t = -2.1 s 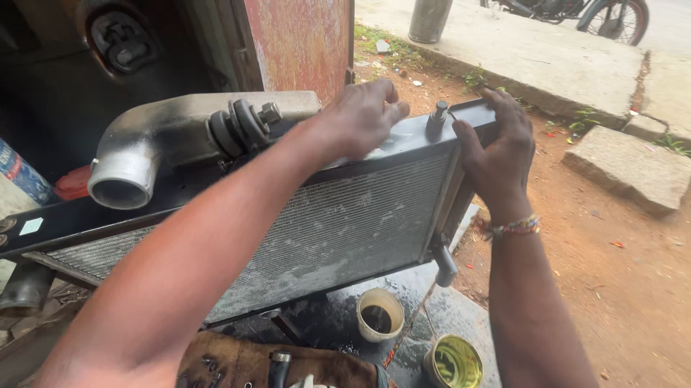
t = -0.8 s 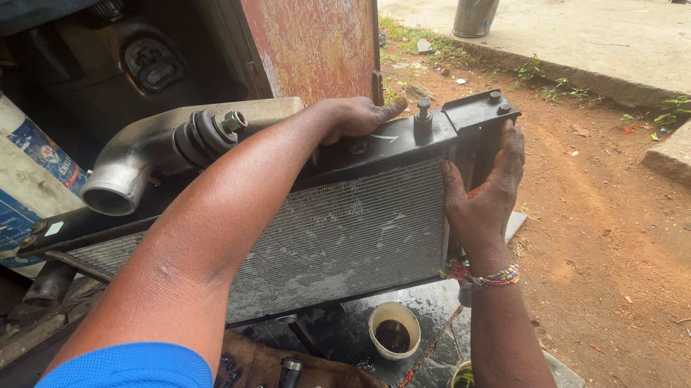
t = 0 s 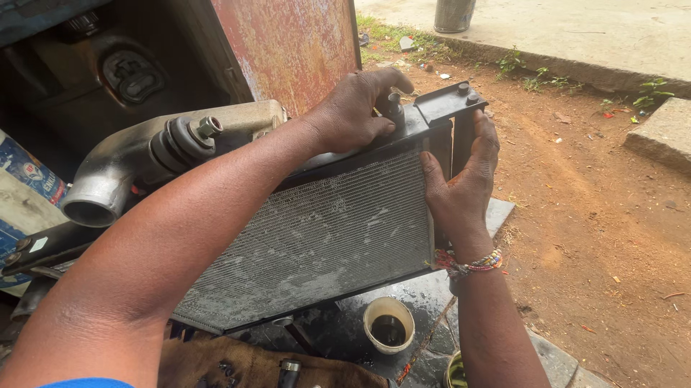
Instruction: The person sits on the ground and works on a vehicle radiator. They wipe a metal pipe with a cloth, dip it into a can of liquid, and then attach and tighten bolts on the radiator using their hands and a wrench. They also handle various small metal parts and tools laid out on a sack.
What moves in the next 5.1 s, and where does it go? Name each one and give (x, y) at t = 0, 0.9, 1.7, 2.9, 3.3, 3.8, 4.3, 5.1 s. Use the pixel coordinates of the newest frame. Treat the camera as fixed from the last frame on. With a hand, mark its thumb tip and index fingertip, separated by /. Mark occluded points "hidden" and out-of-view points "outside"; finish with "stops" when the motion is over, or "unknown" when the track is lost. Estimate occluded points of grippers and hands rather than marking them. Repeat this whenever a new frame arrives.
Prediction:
bolt with cylindrical metal spacer: (394, 112) (392, 111) hidden (407, 128) (397, 121) (367, 157) (329, 203) (458, 344)
left hand: (392, 124)/(408, 89) (391, 114)/(397, 94) (402, 107)/(377, 111) (401, 105)/(388, 101) (398, 103)/(384, 97) (398, 101)/(379, 88) (330, 223)/(321, 191) outside
right hand: (423, 157)/(480, 113) (421, 157)/(475, 111) (375, 134)/(397, 124) (385, 126)/(396, 117) (382, 124)/(395, 121) (383, 119)/(388, 107) (334, 208)/(344, 187) (446, 361)/(440, 337)

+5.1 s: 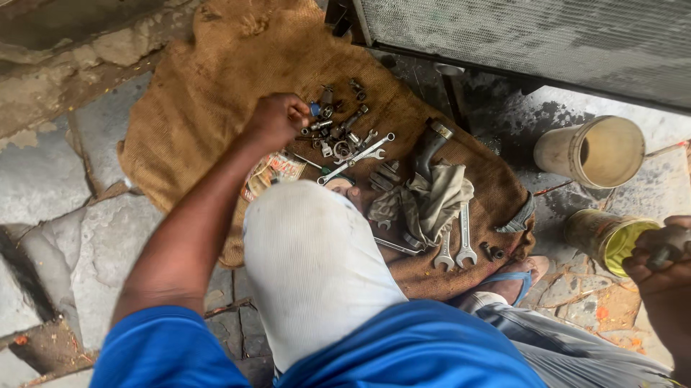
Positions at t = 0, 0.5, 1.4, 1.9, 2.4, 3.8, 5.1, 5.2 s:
bolt with cylindrical metal spacer: (663, 257) (599, 247) (574, 238) (576, 239) (577, 242) (576, 242) (570, 248) (570, 246)
left hand: (306, 123)/(307, 115) (335, 109)/(335, 107) (338, 100)/(342, 87) (334, 82)/(331, 73) (332, 87)/(331, 78) (347, 113)/(339, 116) (326, 153)/(311, 150) (321, 147)/(312, 150)
right hand: (631, 262)/(644, 237) (620, 241)/(612, 240) (592, 235)/(587, 230) (590, 235)/(588, 230) (591, 239)/(586, 232) (587, 239)/(583, 231) (578, 248)/(576, 239) (578, 247)/(577, 238)

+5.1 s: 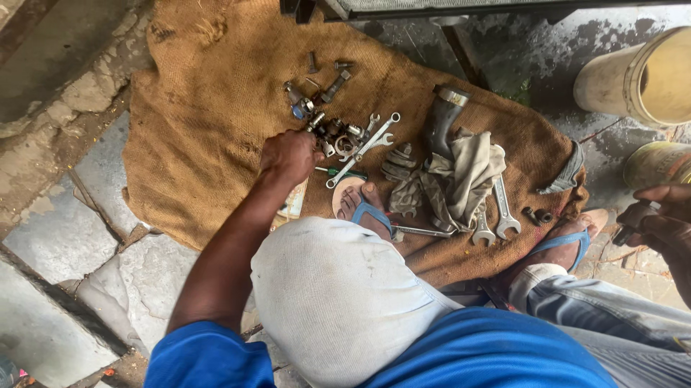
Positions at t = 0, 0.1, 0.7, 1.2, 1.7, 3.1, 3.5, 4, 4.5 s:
bolt with cylindrical metal spacer: (635, 218) (634, 216) (631, 219) (630, 217) (627, 216) (609, 209) (617, 209) (611, 209) (634, 202)
left hand: (317, 154)/(300, 153) (310, 147)/(300, 153) (314, 149)/(307, 142) (318, 146)/(311, 147) (323, 143)/(308, 143) (328, 108)/(318, 108) (312, 133)/(309, 130) (308, 137)/(313, 132) (342, 99)/(338, 74)
right hand: (645, 218)/(642, 205) (646, 216)/(644, 204) (643, 216)/(642, 205) (643, 214)/(643, 203) (637, 217)/(636, 204) (638, 220)/(634, 196) (638, 215)/(640, 201) (635, 215)/(636, 201) (663, 223)/(670, 196)

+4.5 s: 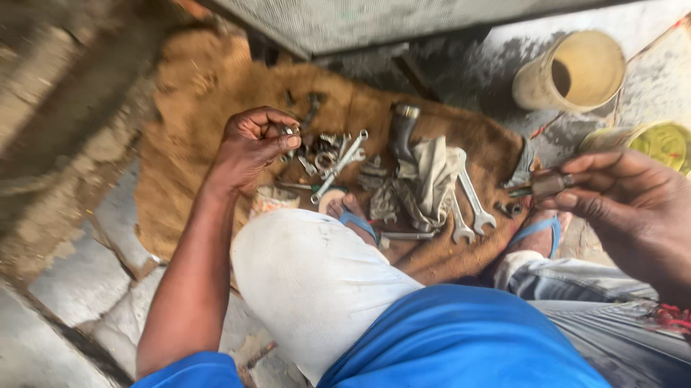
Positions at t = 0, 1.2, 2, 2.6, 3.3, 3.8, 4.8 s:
bolt with cylindrical metal spacer: (545, 184) (530, 219) (521, 220) (535, 215) (528, 206) (549, 192) (547, 187)
small metal washer: (289, 131) (442, 203) (440, 197) (447, 182) (439, 173) (226, 116) hidden
left hand: (301, 142)/(296, 125) (439, 229)/(440, 195) (434, 222)/(442, 191) (448, 205)/(443, 173) (441, 189)/(439, 165) (233, 125)/(229, 119) (310, 175)/(301, 173)
right hand: (572, 198)/(569, 175) (559, 255)/(567, 220) (552, 254)/(557, 219) (564, 252)/(567, 213) (553, 232)/(563, 205) (562, 215)/(536, 194) (556, 203)/(547, 186)

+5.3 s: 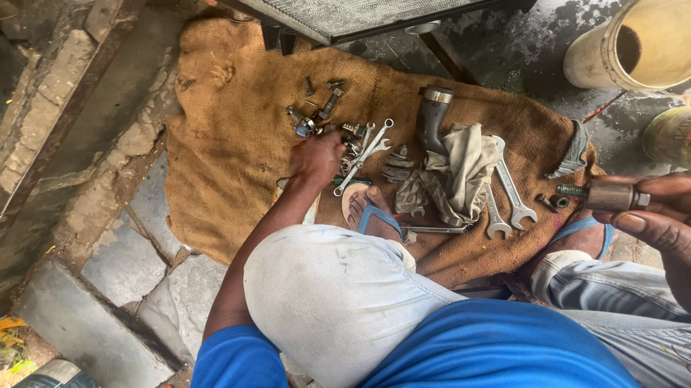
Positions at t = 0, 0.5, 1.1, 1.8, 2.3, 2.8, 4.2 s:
bolt with cylindrical metal spacer: (608, 196) (600, 199) (599, 197) (581, 201) (620, 275) (595, 298) (613, 199)
small metal washer: hidden hidden (342, 139) (390, 170) (519, 256) (531, 280) hidden
left hand: (340, 147)/(334, 147) (337, 148)/(346, 148) (344, 140)/(341, 139) (341, 104)/(347, 89) (495, 270)/(518, 234) (515, 303)/(529, 263) (313, 147)/(309, 142)
right hand: (628, 213)/(633, 191) (622, 219)/(633, 195) (621, 219)/(632, 189) (620, 224)/(629, 202) (654, 306)/(683, 274) (629, 341)/(651, 306) (637, 228)/(649, 185)

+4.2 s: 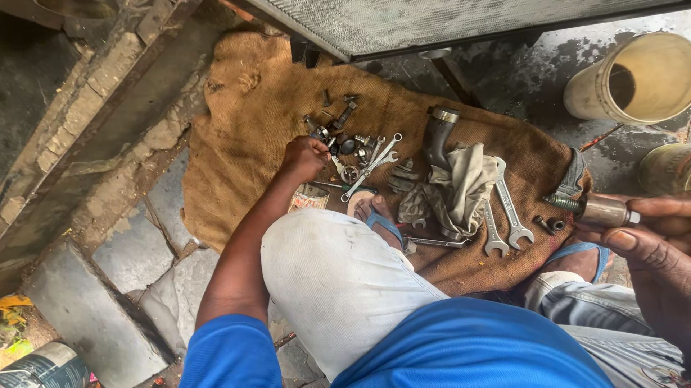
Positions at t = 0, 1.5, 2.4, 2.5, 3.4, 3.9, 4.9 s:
bolt with cylindrical metal spacer: (602, 211) (589, 221) (583, 233) (575, 234) (565, 231) (685, 221) (640, 189)
wide dark metal washer: hidden (373, 96) (575, 243) (566, 247) (639, 232) (680, 223) (633, 196)
left hand: (329, 157)/(325, 152) (359, 103)/(382, 76) (537, 262)/(562, 214) (542, 271)/(572, 216) (568, 270)/(637, 220) (588, 245)/(616, 194) (402, 119)/(381, 88)
right hand: (624, 237)/(634, 200) (618, 253)/(635, 221) (605, 265)/(623, 231) (599, 265)/(612, 229) (587, 249)/(573, 199) outside/(689, 203) (664, 202)/(643, 175)

